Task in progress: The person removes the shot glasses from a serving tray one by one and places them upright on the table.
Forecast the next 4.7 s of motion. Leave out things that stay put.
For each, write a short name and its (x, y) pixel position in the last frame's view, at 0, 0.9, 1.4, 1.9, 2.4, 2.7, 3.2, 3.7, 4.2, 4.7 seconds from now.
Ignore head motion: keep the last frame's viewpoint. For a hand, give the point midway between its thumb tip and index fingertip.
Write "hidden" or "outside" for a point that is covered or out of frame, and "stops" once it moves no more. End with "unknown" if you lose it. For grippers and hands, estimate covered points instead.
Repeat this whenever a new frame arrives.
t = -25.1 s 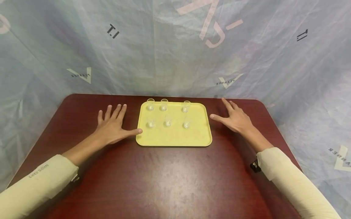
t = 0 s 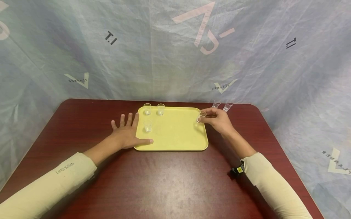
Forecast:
clear shot glass: (201, 117) (213, 112) (224, 111) (230, 112) (233, 112) (235, 113) (237, 112) (239, 110) stops
right hand: (200, 116) (213, 111) (225, 109) (231, 109) (235, 111) (236, 111) (238, 110) (239, 109) (241, 108) (243, 108)

